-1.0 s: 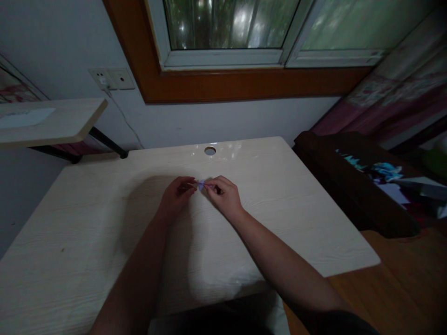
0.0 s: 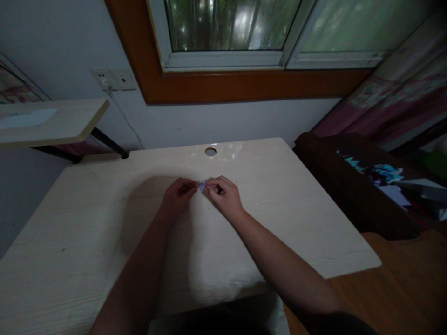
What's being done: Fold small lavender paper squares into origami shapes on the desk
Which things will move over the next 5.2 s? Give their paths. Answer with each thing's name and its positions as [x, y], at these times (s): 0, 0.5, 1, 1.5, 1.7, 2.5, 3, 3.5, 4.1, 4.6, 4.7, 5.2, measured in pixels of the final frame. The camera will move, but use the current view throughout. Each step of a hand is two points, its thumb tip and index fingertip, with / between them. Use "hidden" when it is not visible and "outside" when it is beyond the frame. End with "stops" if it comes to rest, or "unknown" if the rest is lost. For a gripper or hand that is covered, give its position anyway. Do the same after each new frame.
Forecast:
small lavender origami crane: [203, 185] [199, 190] [196, 187] [197, 184] [201, 181] [202, 181] [199, 183] [197, 182] [197, 183] [196, 195] [196, 199] [193, 204]
left hand: [197, 191]/[195, 185] [199, 192]/[198, 188] [196, 190]/[195, 186] [197, 191]/[192, 177] [186, 184]/[184, 174] [188, 184]/[189, 188] [195, 188]/[195, 191] [193, 188]/[194, 190] [192, 188]/[193, 191] [183, 198]/[184, 202] [185, 203]/[185, 204] [189, 209]/[192, 195]
right hand: [208, 187]/[207, 187] [205, 192]/[202, 191] [206, 188]/[204, 188] [207, 186]/[205, 186] [210, 184]/[209, 184] [208, 190]/[210, 193] [206, 193]/[208, 196] [205, 191]/[205, 190] [205, 191]/[204, 190] [205, 203]/[206, 201] [205, 207]/[206, 205] [204, 212]/[205, 210]

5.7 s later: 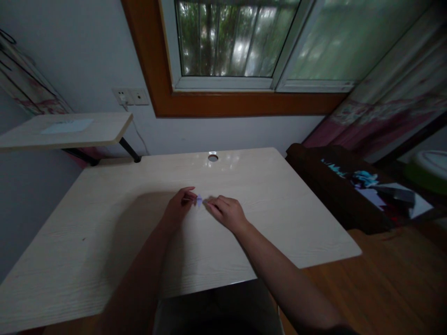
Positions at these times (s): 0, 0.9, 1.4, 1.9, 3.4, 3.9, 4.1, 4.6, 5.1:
left hand: [194, 202]/[194, 189] [190, 200]/[193, 198] [192, 201]/[192, 199] [195, 200]/[194, 197] [198, 205]/[200, 206] [196, 201]/[197, 198] [197, 202]/[198, 200] [200, 204]/[202, 204] [201, 206]/[202, 206]

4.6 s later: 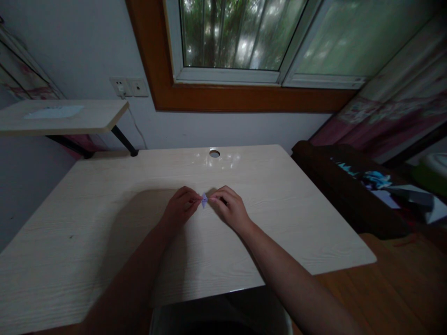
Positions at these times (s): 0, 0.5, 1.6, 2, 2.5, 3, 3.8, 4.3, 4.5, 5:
right hand: [213, 199]/[210, 200] [210, 203]/[208, 203] [208, 206]/[206, 206] [208, 205]/[206, 205] [209, 202]/[208, 202] [208, 206]/[205, 202] stops

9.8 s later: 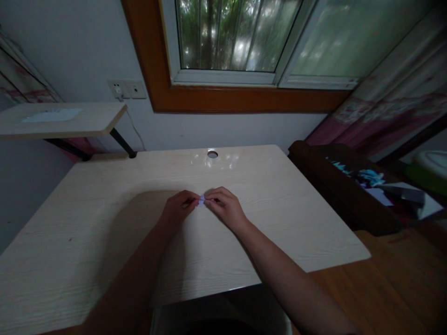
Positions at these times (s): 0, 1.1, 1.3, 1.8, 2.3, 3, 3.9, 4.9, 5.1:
small lavender origami crane: [202, 199] [214, 191] [214, 191] [226, 185] [260, 180] [257, 187] stops
left hand: [197, 202]/[199, 200] [191, 195]/[192, 193] [189, 194]/[190, 192] [186, 193]/[188, 191] [188, 193]/[189, 192] [188, 194]/[189, 193] [200, 243]/[202, 209] [203, 237]/[204, 205] [202, 237]/[203, 206]
right hand: [208, 202]/[205, 200] [219, 192]/[217, 193] [219, 192]/[218, 193] [230, 186]/[229, 187] [263, 181]/[265, 186] [262, 187]/[264, 193] [214, 240]/[208, 204] unknown

